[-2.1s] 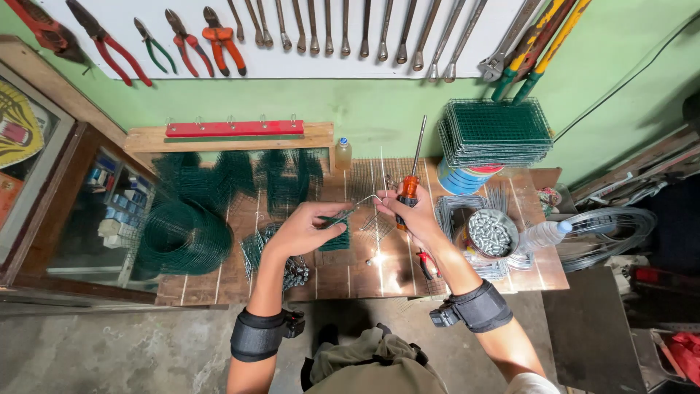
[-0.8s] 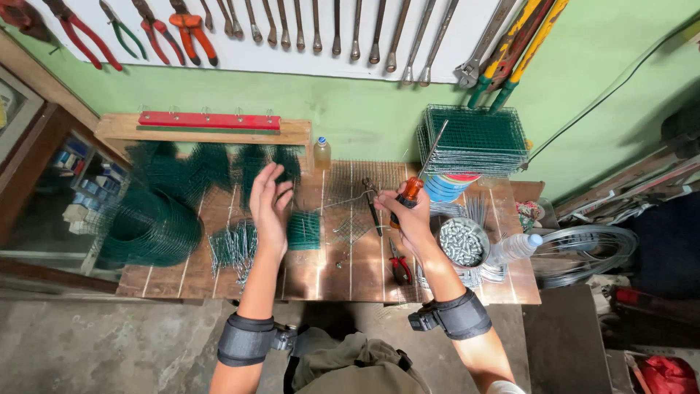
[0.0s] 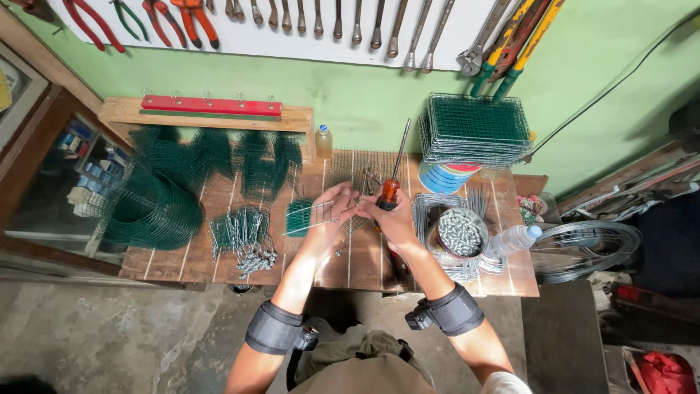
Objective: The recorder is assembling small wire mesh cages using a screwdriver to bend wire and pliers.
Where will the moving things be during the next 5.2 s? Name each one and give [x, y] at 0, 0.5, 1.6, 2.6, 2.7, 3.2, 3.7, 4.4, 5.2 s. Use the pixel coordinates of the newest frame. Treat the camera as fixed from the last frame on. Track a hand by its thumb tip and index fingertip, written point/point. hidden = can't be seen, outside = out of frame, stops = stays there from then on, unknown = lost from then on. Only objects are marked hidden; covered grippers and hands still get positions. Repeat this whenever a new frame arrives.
orange-handled screwdriver: [390, 188] [385, 194] [346, 199] [312, 199] [312, 199] [304, 212] [294, 215] [298, 221] [300, 223]
wire-framed mesh cage door: [320, 217] [310, 216] [261, 197] [237, 215] [237, 216] [230, 222] stops
left hand: [344, 193]/[351, 186] [352, 205]/[353, 194] [305, 172]/[309, 167] [284, 180]/[284, 174] [281, 182]/[281, 176] [274, 177]/[275, 171] stops
right hand: [366, 204]/[377, 196] [364, 210]/[376, 207] [342, 214]/[340, 186] [312, 223]/[300, 190] [308, 220]/[300, 191] [302, 220]/[303, 200] [301, 215]/[292, 199] [308, 221]/[295, 206] [308, 222]/[297, 208]

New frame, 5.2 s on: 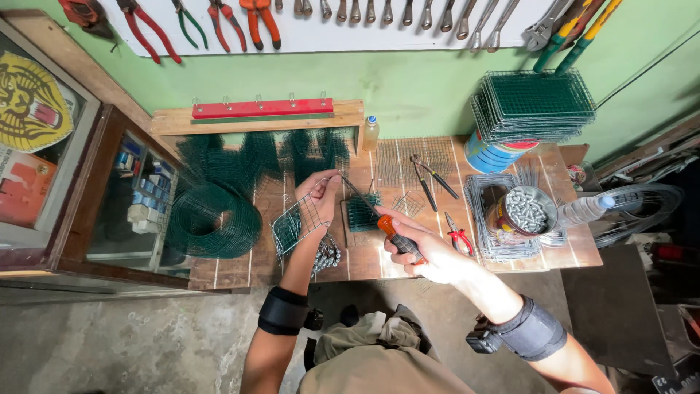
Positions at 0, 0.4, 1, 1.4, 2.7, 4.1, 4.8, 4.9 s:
orange-handled screwdriver: [385, 223] [388, 224] [393, 216] [398, 214] [391, 179] [394, 168] [402, 176] [404, 175]
wire-framed mesh cage door: [299, 224] [299, 224] [304, 204] [286, 207] [304, 226] [306, 200] stops
left hand: [338, 178]/[336, 171] [340, 181]/[340, 174] [350, 187]/[350, 182] [336, 182]/[336, 173] [364, 208]/[368, 198] [366, 202]/[369, 190] stops
right hand: [397, 222]/[377, 208] [389, 230]/[379, 208] [413, 241]/[384, 212] [419, 239]/[414, 199] [380, 201]/[389, 184] [385, 198]/[389, 181] [390, 203]/[397, 181] [392, 201]/[396, 180]

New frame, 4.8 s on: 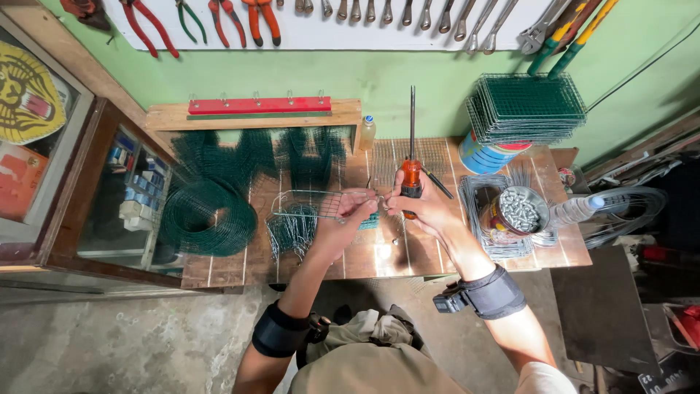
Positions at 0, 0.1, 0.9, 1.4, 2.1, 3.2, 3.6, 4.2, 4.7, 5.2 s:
orange-handled screwdriver: [411, 172] [413, 171] [417, 175] [435, 218] [440, 226] [433, 216] stops
wire-framed mesh cage door: [308, 205] [308, 202] [313, 208] [330, 192] [384, 172] [409, 178] [406, 185] [413, 186] [401, 188] [399, 185]
left hand: [371, 206]/[371, 196] [373, 204]/[374, 194] [375, 204]/[380, 201] [382, 178]/[382, 169] [438, 169]/[431, 168] [461, 167]/[451, 164] [462, 176]/[452, 172] [471, 178]/[461, 174] [458, 177]/[448, 172] [456, 175]/[444, 166]
right hand: [393, 202]/[399, 180] [396, 199]/[399, 180] [398, 200]/[404, 184] [430, 221]/[426, 224] [443, 240]/[442, 230] [496, 209]/[496, 190] [501, 207]/[501, 188] [505, 204]/[494, 188] [502, 202]/[495, 189] [493, 162]/[498, 148]

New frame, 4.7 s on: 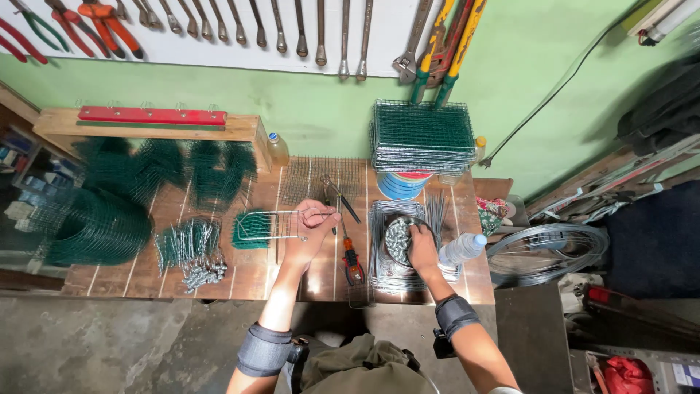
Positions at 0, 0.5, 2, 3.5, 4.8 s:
wire-framed mesh cage door: [270, 225] [260, 224] [161, 211] [158, 214] [152, 215]
small metal spring: hidden hidden hidden [316, 167] [251, 180]
left hand: [336, 217]/[325, 210] [324, 216]/[313, 206] [231, 205]/[222, 197] [233, 205]/[226, 195] [226, 205]/[221, 193]
right hand: [415, 240]/[410, 226] [388, 201]/[394, 187] [419, 228]/[423, 228] [316, 175]/[318, 157] [258, 184]/[252, 172]

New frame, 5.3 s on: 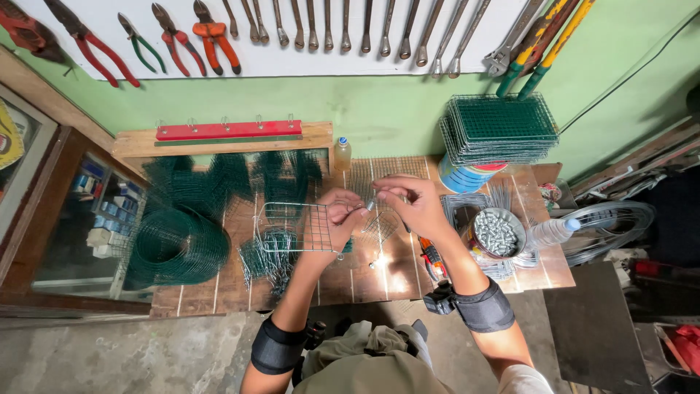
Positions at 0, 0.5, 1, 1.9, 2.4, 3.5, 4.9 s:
wire-framed mesh cage door: [295, 228] [321, 253] [384, 278] [289, 279] [300, 269] [322, 272] [342, 267]
left hand: [365, 212]/[358, 201] [365, 224]/[369, 205] [365, 204]/[371, 210] [314, 211]/[330, 200] [314, 215]/[321, 196] [315, 205]/[314, 212] [325, 198]/[325, 199]
right hand: [383, 196]/[378, 183] [387, 191]/[384, 185] [376, 208]/[377, 202] [419, 265]/[418, 239] [416, 270]/[429, 248] [417, 268]/[429, 249] [433, 248]/[428, 252]

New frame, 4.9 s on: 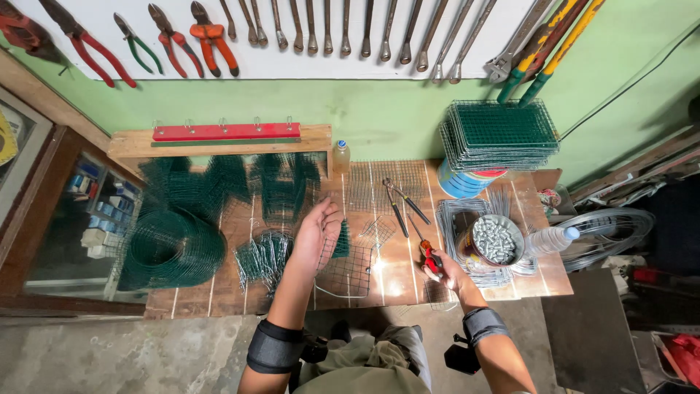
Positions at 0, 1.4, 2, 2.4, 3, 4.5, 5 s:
orange-handled screwdriver: [425, 248] [418, 218] [408, 228] [403, 229] [408, 248] [415, 276] [421, 291]
wire-framed mesh cage door: [345, 270] [341, 282] [344, 284] [345, 284] [351, 300] [355, 353] [361, 374]
left hand: [328, 200]/[328, 201] [336, 206]/[331, 201] [337, 204]/[334, 198] [338, 208]/[331, 203] [339, 222]/[334, 217] [344, 252]/[345, 255] [349, 266]/[351, 270]
right hand: [434, 251]/[429, 254] [429, 231]/[425, 215] [420, 241]/[413, 222] [415, 244]/[408, 225] [419, 262]/[413, 240] [425, 281]/[405, 267] [429, 299]/[403, 281]

